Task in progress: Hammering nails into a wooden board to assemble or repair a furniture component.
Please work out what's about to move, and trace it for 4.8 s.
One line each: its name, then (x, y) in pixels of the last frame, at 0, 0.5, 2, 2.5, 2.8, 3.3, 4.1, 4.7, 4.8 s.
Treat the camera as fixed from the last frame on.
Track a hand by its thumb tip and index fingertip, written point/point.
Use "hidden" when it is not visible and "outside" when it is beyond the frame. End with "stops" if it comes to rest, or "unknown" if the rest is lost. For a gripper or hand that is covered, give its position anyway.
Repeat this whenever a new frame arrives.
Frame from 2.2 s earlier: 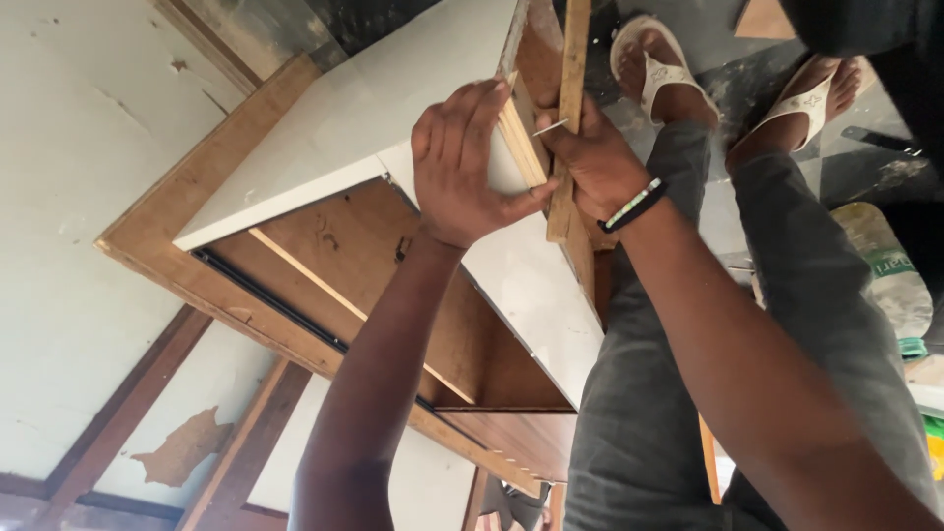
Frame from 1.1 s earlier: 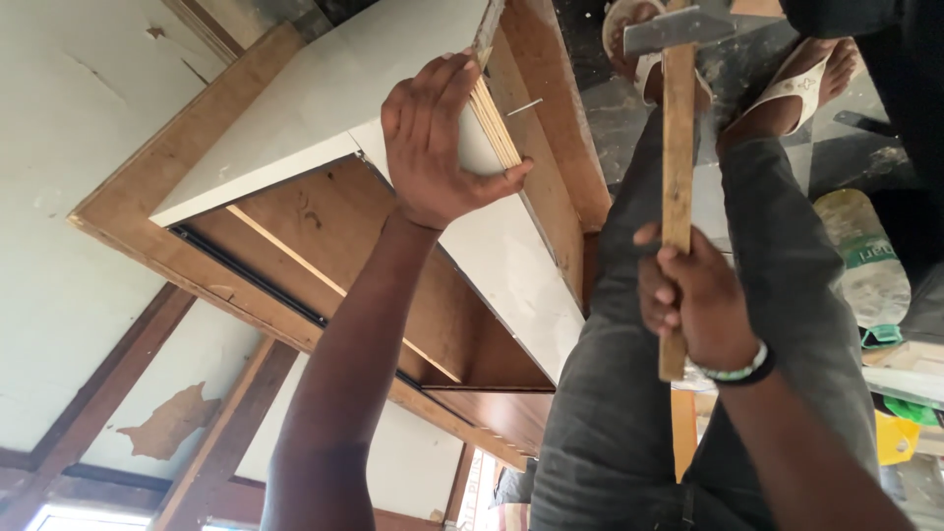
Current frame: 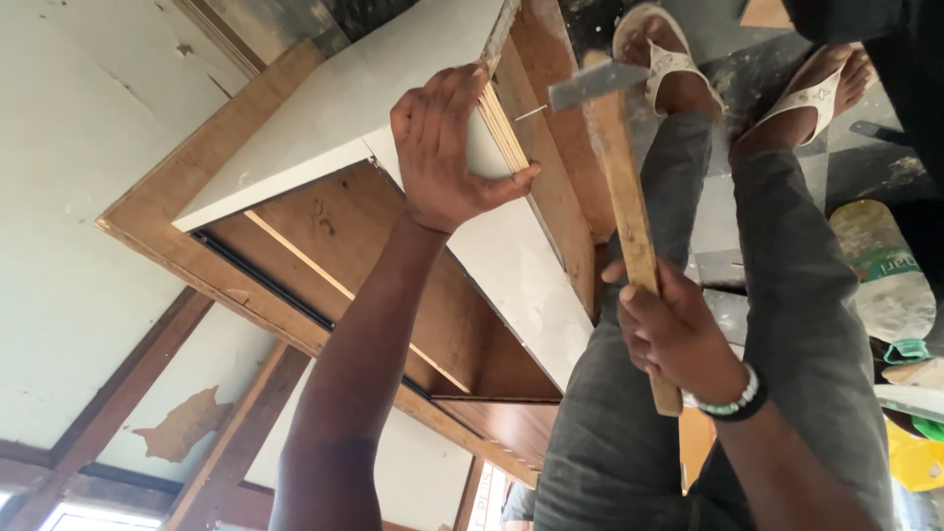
wooden-handled hammer: (628, 214) (728, 181) (670, 201) (606, 241) (612, 224) (595, 233) (616, 222) (598, 226) (670, 201)
left hand: (542, 164)/(477, 72) (542, 160)/(477, 69) (537, 172)/(471, 82) (538, 170)/(470, 81) (534, 168)/(466, 78) (536, 168)/(469, 80) (535, 173)/(467, 83) (529, 173)/(459, 78) (508, 162)/(461, 73)
right hand: (672, 274)/(632, 273) (696, 269)/(671, 249) (692, 283)/(654, 274) (631, 310)/(603, 299) (626, 306)/(606, 292) (614, 304)/(593, 292) (684, 262)/(666, 263) (679, 262)/(654, 259) (682, 250)/(644, 254)

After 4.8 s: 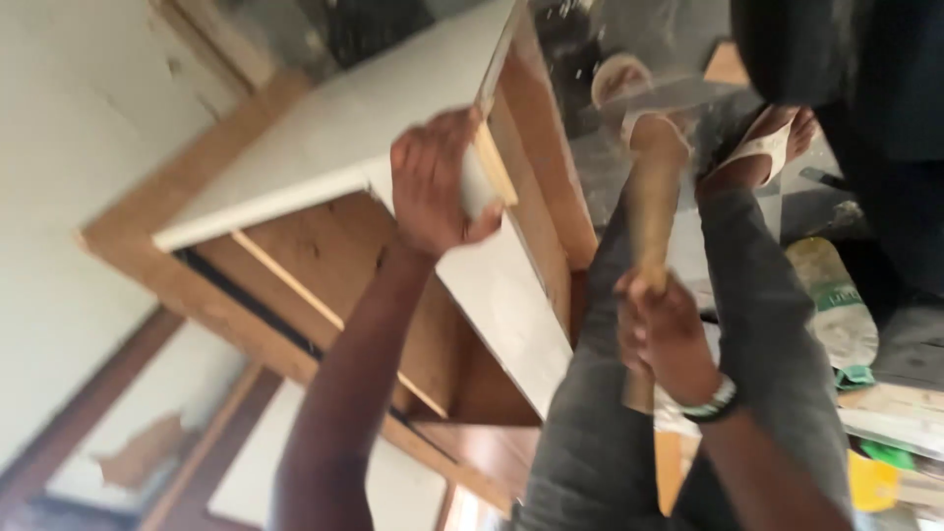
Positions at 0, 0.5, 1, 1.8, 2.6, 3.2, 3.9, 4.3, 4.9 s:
wooden-handled hammer: (651, 236) (630, 238) (609, 268) (581, 234) (604, 113) (614, 159) (583, 126) (558, 136) (551, 98)
left hand: (509, 193)/(469, 109) (490, 166)/(470, 111) (500, 168)/(463, 107) unknown
right hand: (662, 282)/(626, 284) (640, 296)/(619, 305) (595, 310)/(596, 316) (569, 281)/(568, 284) (550, 165)/(551, 164) (570, 197)/(573, 198) (552, 170)/(548, 168) (529, 163)/(525, 169) (522, 135)/(513, 132)

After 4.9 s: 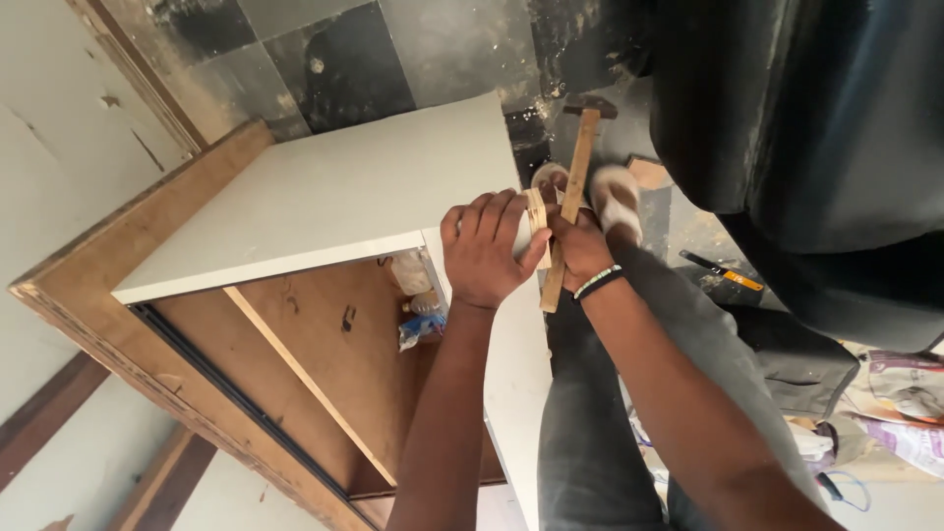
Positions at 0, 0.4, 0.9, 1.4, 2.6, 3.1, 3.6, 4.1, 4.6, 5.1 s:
wooden-handled hammer: (574, 189) (573, 191) (577, 201) (577, 210) (634, 163) (661, 259) (679, 268) (614, 287) (638, 281) (648, 285)
thin steel nail: hidden hidden hidden hidden (559, 194) (545, 201) (545, 200) (533, 197) (534, 197) (542, 190)
left hand: (546, 226)/(517, 194) (559, 213)/(528, 182) (553, 247)/(538, 193) (549, 241)/(539, 182) (581, 182)/(578, 170) (570, 196)/(566, 194) (572, 196)/(567, 194) (564, 199)/(558, 194) (558, 196)/(556, 190) (570, 196)/(560, 192)
right hand: (548, 214)/(539, 211) (547, 218)/(541, 212) (549, 228)/(542, 221) (549, 225)/(544, 222) (587, 187)/(589, 195) (659, 315)/(636, 291) (657, 318)/(639, 304) (625, 328)/(613, 322) (628, 332)/(614, 327) (629, 330)/(619, 318)

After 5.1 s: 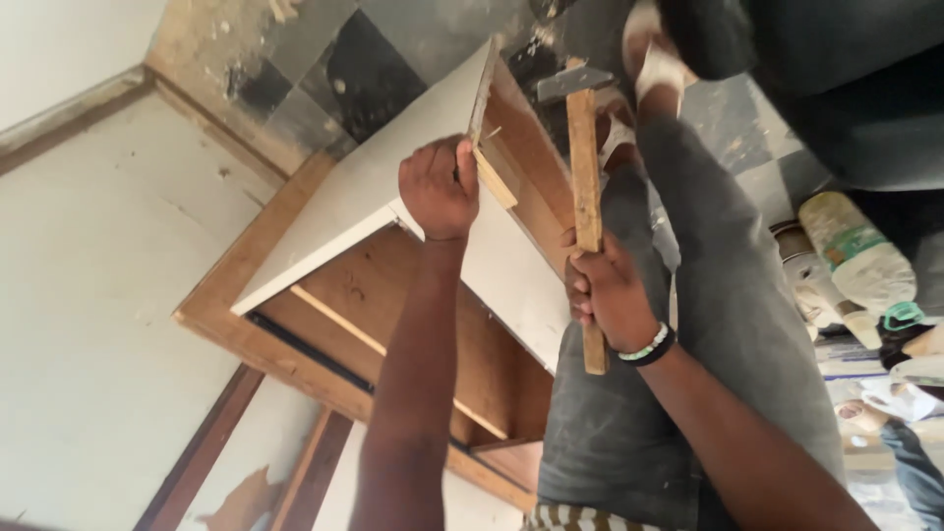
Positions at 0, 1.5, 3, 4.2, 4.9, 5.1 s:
wooden-handled hammer: (587, 204) (610, 200) (563, 219) (618, 188) (608, 193) (628, 209)
left hand: (465, 139)/(465, 137) (452, 146)/(454, 158) (448, 144)/(450, 155) (444, 147)/(449, 157) stops
right hand: (574, 256)/(565, 245) (621, 241)/(595, 243) (626, 229)/(593, 233) (619, 218)/(595, 231) (613, 223)/(594, 242) (619, 239)/(602, 256)

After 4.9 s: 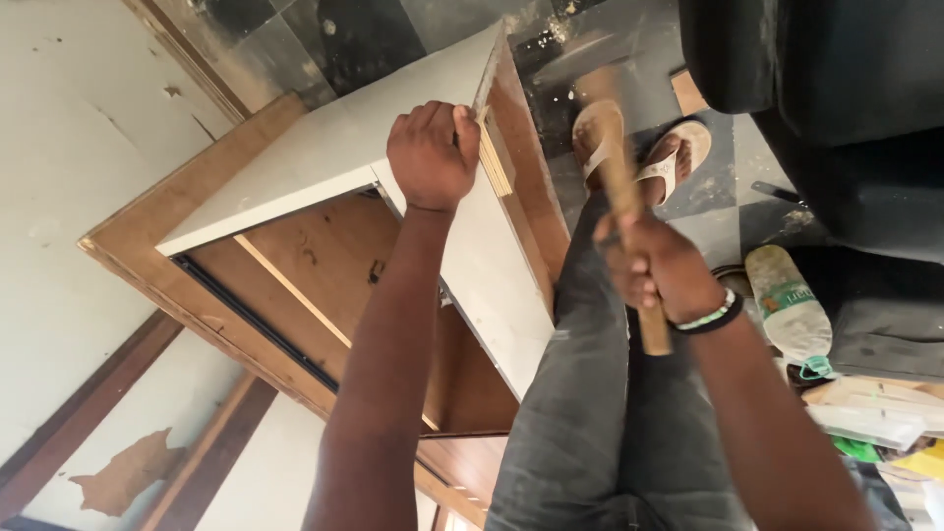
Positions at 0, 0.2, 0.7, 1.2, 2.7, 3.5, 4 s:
wooden-handled hammer: (625, 199) (643, 219) (582, 250) (666, 289) (697, 260) (725, 160) (727, 156)
small square plywood block: (687, 91) (687, 91) (687, 91) (687, 91) (687, 91) (683, 89) (670, 99)
left hand: (464, 112)/(465, 127) (462, 117)/(464, 127) (466, 118)/(464, 132) (465, 116)/(463, 130) (447, 123)/(410, 135) (685, 100)/(686, 74) (686, 111)/(687, 84)
right hand: (625, 231)/(600, 248) (628, 249)/(607, 264) (605, 273)/(587, 297) (662, 307)/(657, 323) (690, 275)/(687, 284) (730, 169)/(709, 182) (737, 155)/(711, 171)

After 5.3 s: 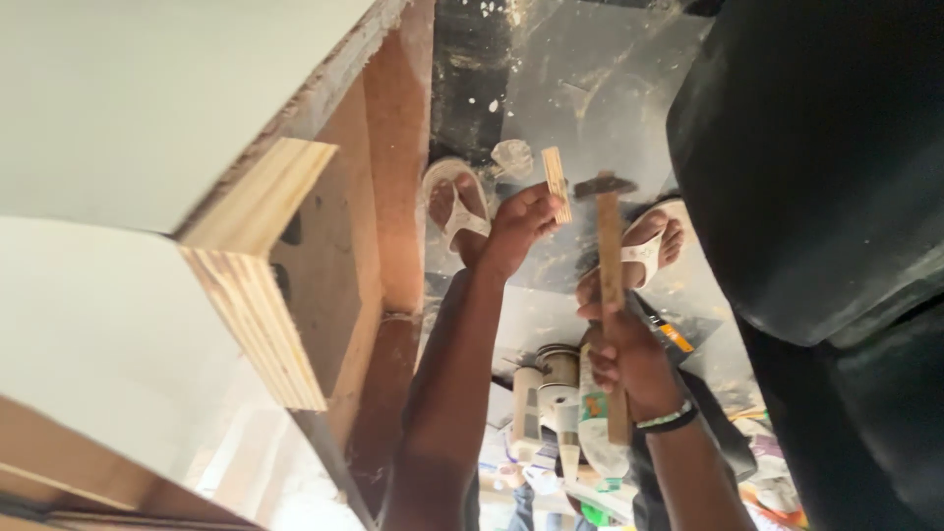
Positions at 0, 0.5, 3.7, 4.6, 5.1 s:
wooden-handled hammer: (612, 288) (615, 283) (590, 191) (546, 117) (554, 110)
small square plywood block: (556, 186) (465, 99) outside (471, 6) (458, 9)
left hand: (552, 206)/(561, 195) (495, 101)/(450, 93) outside outside outside
right hand: (610, 309)/(582, 322) (609, 298)/(584, 313) (582, 236)/(564, 213) (517, 156)/(508, 134) (526, 143)/(519, 122)

